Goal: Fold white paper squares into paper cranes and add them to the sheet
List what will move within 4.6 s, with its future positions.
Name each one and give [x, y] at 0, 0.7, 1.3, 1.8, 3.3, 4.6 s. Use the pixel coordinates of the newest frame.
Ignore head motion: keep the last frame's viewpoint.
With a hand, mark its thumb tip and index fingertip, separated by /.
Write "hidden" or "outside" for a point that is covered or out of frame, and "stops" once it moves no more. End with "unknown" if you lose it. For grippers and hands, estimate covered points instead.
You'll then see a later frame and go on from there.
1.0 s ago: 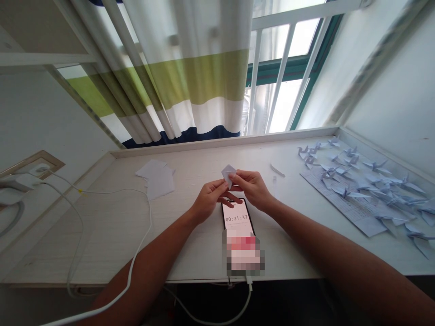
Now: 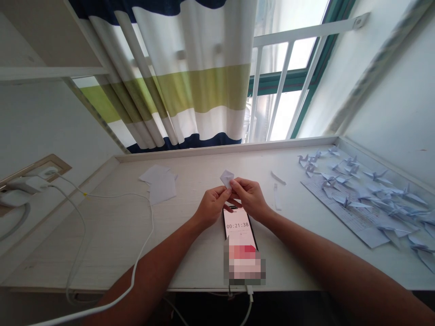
partly folded white paper: [227, 178] [229, 182] [229, 180] [228, 182] [229, 184] [226, 187]
left hand: [235, 189]/[239, 194] [237, 190]/[238, 194] [236, 188]/[236, 197] [233, 189]/[234, 199] [228, 184]/[229, 184] [227, 186]/[219, 184]
right hand: [229, 182]/[230, 191] [233, 177]/[232, 188] [230, 182]/[233, 193] [232, 180]/[231, 183] [231, 181]/[230, 180] [228, 185]/[229, 184]

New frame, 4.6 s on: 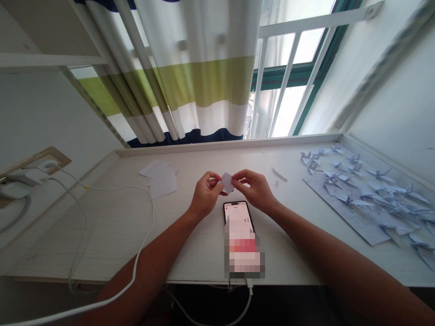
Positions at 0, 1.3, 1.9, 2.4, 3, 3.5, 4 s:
left hand: [229, 182]/[221, 180] [232, 182]/[224, 182] [231, 182]/[228, 181] [232, 182]/[229, 181] [231, 181]/[230, 184] [227, 177]/[226, 181] [228, 179]/[230, 179]

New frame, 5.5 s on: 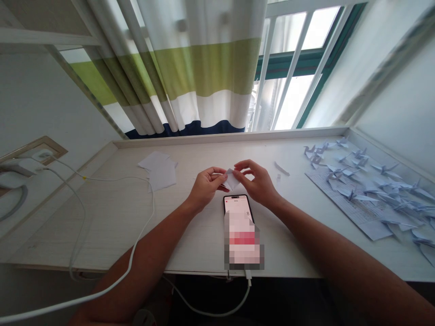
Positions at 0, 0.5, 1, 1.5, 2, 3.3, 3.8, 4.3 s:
right hand: [233, 171]/[234, 169] [231, 181]/[229, 176] [229, 191]/[226, 189] [229, 192]/[227, 189] [230, 187]/[228, 189] [230, 180]/[236, 183] [234, 175]/[234, 177] [232, 174]/[231, 173]

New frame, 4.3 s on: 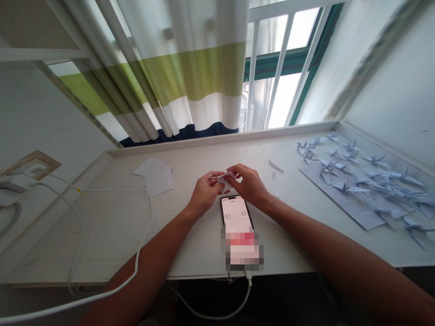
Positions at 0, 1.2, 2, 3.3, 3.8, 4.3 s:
left hand: [229, 182]/[226, 174] [220, 180]/[224, 173] [220, 177]/[222, 174] [220, 184]/[221, 181] [223, 184]/[224, 187] [220, 189]/[222, 189]
right hand: [227, 175]/[226, 174] [227, 176]/[224, 172] [230, 178]/[224, 178] [233, 182]/[229, 182] [236, 179]/[229, 182] [235, 185]/[232, 186]

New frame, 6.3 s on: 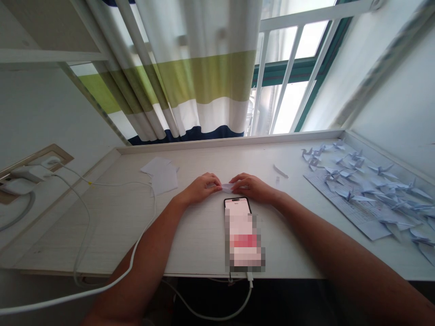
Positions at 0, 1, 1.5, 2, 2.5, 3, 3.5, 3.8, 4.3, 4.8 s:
partly folded white paper: [228, 187] [228, 188] [228, 186] [230, 187] [229, 172] [227, 175] [229, 179] [231, 183] stops
left hand: [222, 187]/[221, 190] [221, 188]/[221, 188] [226, 188]/[225, 186] [228, 182]/[225, 185] [230, 176]/[229, 171] [229, 175]/[231, 181] [235, 183]/[235, 184] [235, 187]/[235, 189] stops
right hand: [235, 191]/[230, 193] [236, 186]/[233, 187] [236, 183]/[233, 185] [235, 186]/[233, 188] [232, 177]/[233, 168] [229, 178]/[230, 179] [231, 178]/[232, 181] [232, 177]/[233, 181] stops

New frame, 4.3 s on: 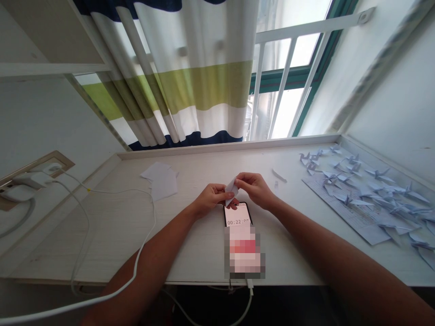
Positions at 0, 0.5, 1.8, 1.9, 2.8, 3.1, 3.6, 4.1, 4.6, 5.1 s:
partly folded white paper: [232, 188] [230, 188] [233, 188] [233, 188] [230, 186] [227, 190] [228, 190] [227, 193] [226, 194] [221, 199]
left hand: [235, 194]/[235, 196] [233, 193]/[233, 194] [237, 195]/[236, 197] [237, 195]/[235, 198] [233, 192]/[235, 190] [232, 186]/[233, 194] [232, 185]/[233, 191] [233, 188]/[234, 195] stops
right hand: [233, 180]/[234, 186] [233, 181]/[233, 185] [233, 177]/[230, 189] [234, 176]/[230, 189] [235, 177]/[229, 180] [233, 180]/[229, 179] [234, 179]/[230, 183] [232, 184]/[231, 186] [233, 185]/[231, 187] [231, 189]/[230, 189]

